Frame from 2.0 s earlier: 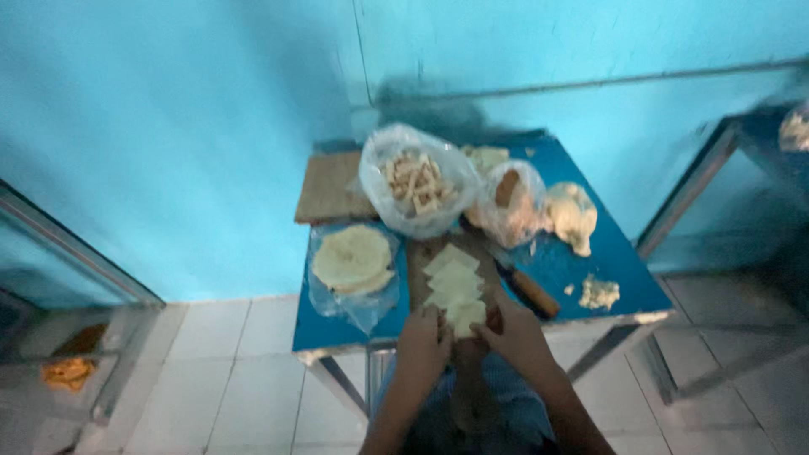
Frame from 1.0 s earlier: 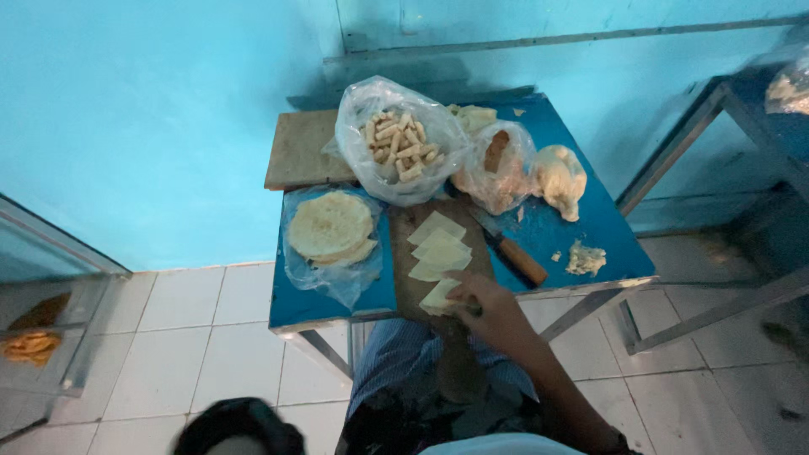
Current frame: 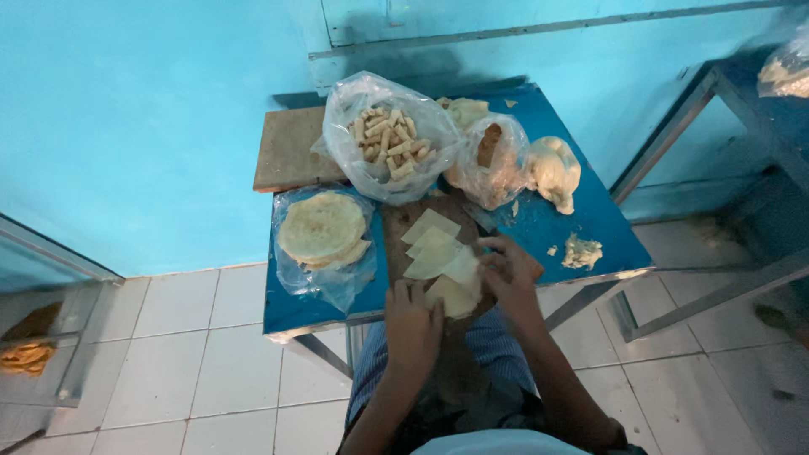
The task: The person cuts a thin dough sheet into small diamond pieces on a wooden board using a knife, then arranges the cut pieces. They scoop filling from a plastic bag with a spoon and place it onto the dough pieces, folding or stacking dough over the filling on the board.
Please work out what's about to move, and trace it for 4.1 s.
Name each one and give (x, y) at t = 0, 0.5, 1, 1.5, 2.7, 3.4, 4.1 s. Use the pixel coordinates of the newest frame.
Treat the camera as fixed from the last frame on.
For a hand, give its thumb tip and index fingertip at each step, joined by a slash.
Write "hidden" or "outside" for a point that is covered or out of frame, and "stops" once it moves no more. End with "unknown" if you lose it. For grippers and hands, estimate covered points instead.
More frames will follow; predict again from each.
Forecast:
thin wedge-shaped dough piece: (461, 265) (496, 242) (440, 271) stops
thin wedge-shaped dough piece: hidden hidden hidden hidden (492, 272) (443, 300) (444, 292)
thin wedge-shaped dough piece: (451, 297) (462, 295) (398, 306) (416, 312) (408, 309) (403, 305) (448, 325)
left hand: (439, 303)/(424, 282) (449, 305)/(440, 293) (392, 303)/(379, 291) (414, 307)/(403, 297) (394, 304)/(391, 294) (387, 307)/(385, 296) (442, 316)/(437, 310)
right hand: (480, 268)/(481, 243) (505, 243)/(513, 221) (455, 282)/(450, 263) (462, 310)/(462, 279) (508, 267)/(520, 241) (441, 324)/(446, 288) (458, 308)/(463, 276)

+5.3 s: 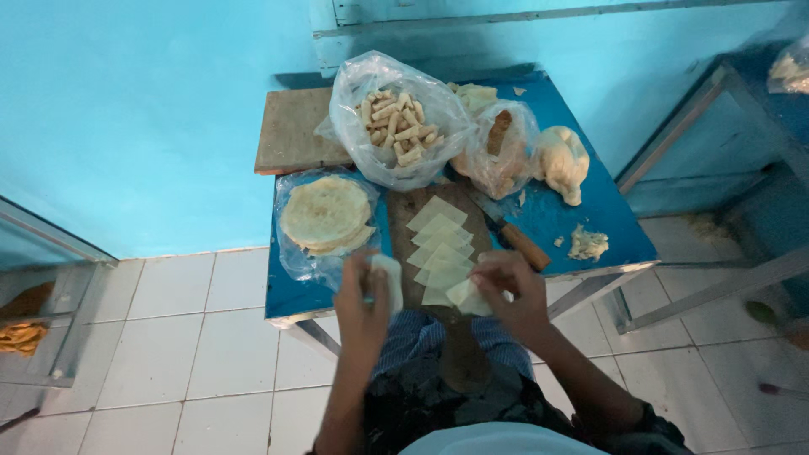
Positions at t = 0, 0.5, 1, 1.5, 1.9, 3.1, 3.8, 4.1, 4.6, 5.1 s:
thin wedge-shaped dough piece: (469, 297) (455, 290) (456, 300) stops
thin wedge-shaped dough piece: (388, 281) (350, 240) (350, 240) (350, 240) (350, 240) (415, 268) (455, 316) (464, 321) stops
left hand: (380, 270)/(370, 250) (446, 289)/(444, 274) (441, 316)/(442, 307) (423, 307)/(417, 295) (422, 298)/(419, 290) (403, 255)/(399, 249) (444, 319)/(431, 302) (436, 316)/(419, 303) (448, 323)/(438, 311) (445, 322)/(435, 310)
right hand: (478, 282)/(483, 265) (469, 295)/(470, 248) (475, 300)/(468, 285) (472, 277)/(476, 248) (478, 282)/(482, 249) (463, 272)/(461, 241) (462, 302)/(469, 257) (557, 254)/(546, 236) (582, 264)/(569, 250) (590, 264)/(569, 235)

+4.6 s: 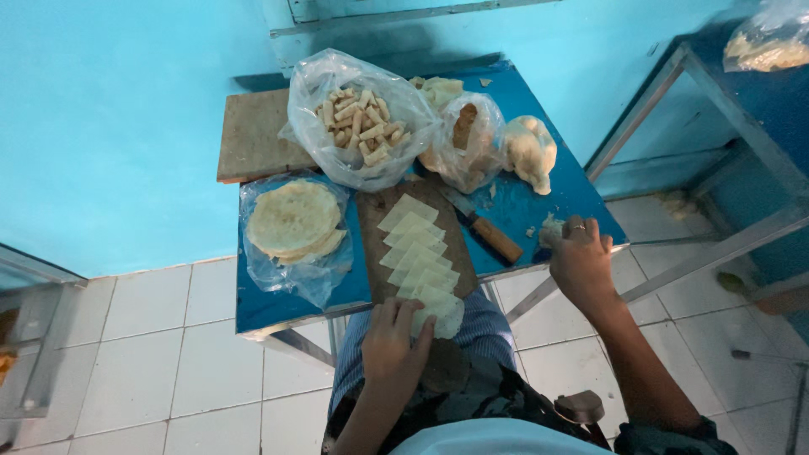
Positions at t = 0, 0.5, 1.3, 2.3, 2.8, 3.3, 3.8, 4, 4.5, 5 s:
left hand: (430, 321)/(419, 309) (426, 320)/(416, 308) (423, 321)/(420, 304) (429, 326)/(425, 314) (429, 325)/(425, 314) (428, 326)/(423, 315) (429, 326)/(422, 314) (424, 325)/(419, 313) (421, 292)/(419, 277) (420, 291)/(420, 276)
right hand: (559, 251)/(546, 238) (566, 250)/(545, 223) (535, 257)/(520, 241) (464, 312)/(433, 296) (455, 295)/(431, 276) (462, 289)/(436, 275) (557, 254)/(544, 228) (564, 248)/(555, 236) (467, 277)/(433, 264) (455, 275)/(434, 257)

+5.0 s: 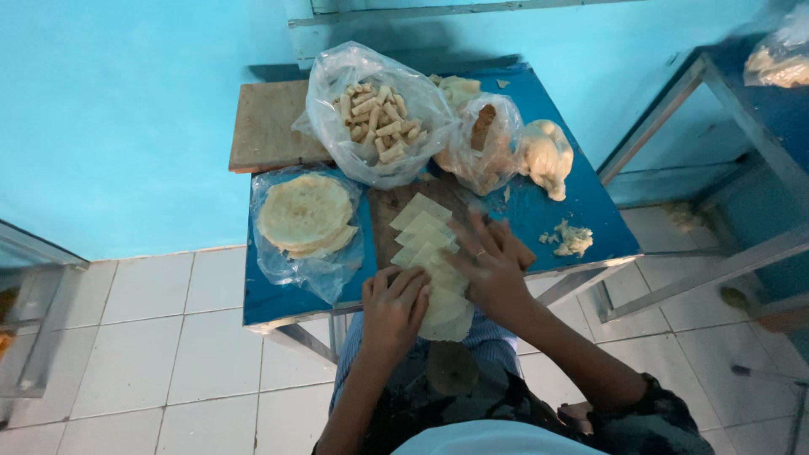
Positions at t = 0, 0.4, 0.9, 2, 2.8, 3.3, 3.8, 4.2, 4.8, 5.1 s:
left hand: (426, 291)/(426, 275) (425, 291)/(426, 276) (422, 292)/(423, 277) (420, 276)/(420, 260) (420, 275)/(421, 263) (423, 265)/(419, 249) (421, 263)/(417, 249) (419, 248)/(416, 235) stops
right hand: (462, 276)/(442, 258) (465, 280)/(446, 258) (484, 258)/(460, 242) (488, 248)/(470, 241) (456, 252)/(440, 248) (458, 246)/(439, 230) (464, 233)/(444, 219) (452, 235)/(432, 215) (444, 224)/(425, 197) (440, 217)/(424, 195)

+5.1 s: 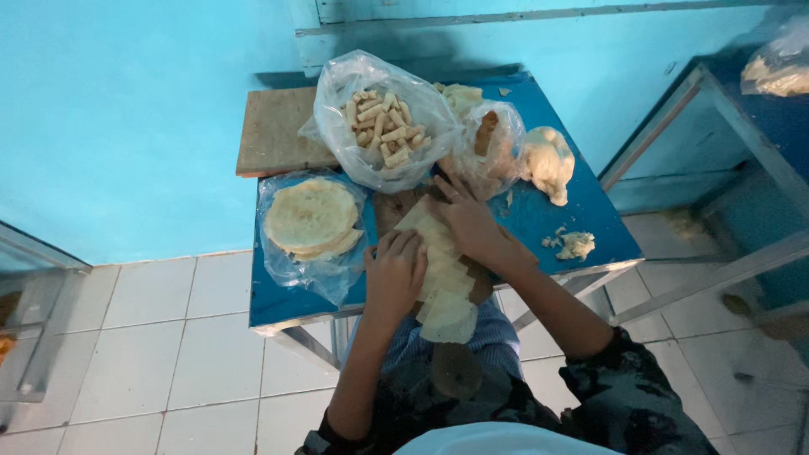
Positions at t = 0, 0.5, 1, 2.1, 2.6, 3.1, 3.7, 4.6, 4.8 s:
small white plastic spoon: hidden hidden hidden (497, 146) (502, 148) (495, 224) (450, 301) hidden hidden
thin wedge-shaped dough piece: (449, 322) (449, 322) (455, 318) (459, 307) (438, 295) (433, 300) (433, 301) (441, 301) (443, 302)
left hand: (422, 251)/(418, 238) (419, 254)/(413, 236) (441, 323)/(419, 308) (451, 296)/(445, 282) (419, 292)/(410, 279) (408, 308)/(399, 287) (411, 303)/(400, 288) (423, 309)/(422, 298) (428, 312)/(427, 299)
right hand: (443, 223)/(426, 201) (484, 171)/(480, 156) (483, 144)/(496, 122) (514, 136)/(541, 118) (535, 143)/(563, 129) (536, 216)/(558, 197) (489, 326)/(501, 325) (469, 276)/(474, 248) (460, 308)/(466, 267)

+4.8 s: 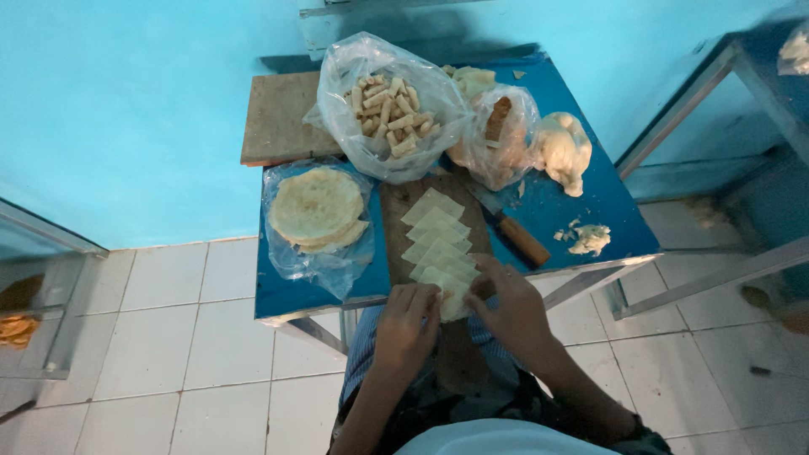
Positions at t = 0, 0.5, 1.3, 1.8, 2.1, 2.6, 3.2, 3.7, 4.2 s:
thin wedge-shaped dough piece: (450, 294) (448, 294) (445, 293) (442, 291) (439, 286) (437, 282) (431, 274) (429, 272) (422, 259)
left hand: (436, 303)/(435, 291) (434, 312)/(438, 297) (434, 307)/(436, 295) (436, 315)/(437, 295) (434, 306)/(435, 293) (432, 296)/(432, 290) (428, 295)/(428, 288) (424, 284)/(422, 273) (418, 272)/(414, 253)
right hand: (468, 299)/(474, 258) (466, 293)/(477, 251) (450, 314)/(459, 274) (450, 297)/(451, 260) (452, 304)/(447, 270) (449, 296)/(444, 274) (443, 285)/(429, 247) (437, 286)/(429, 254) (431, 278)/(425, 252)

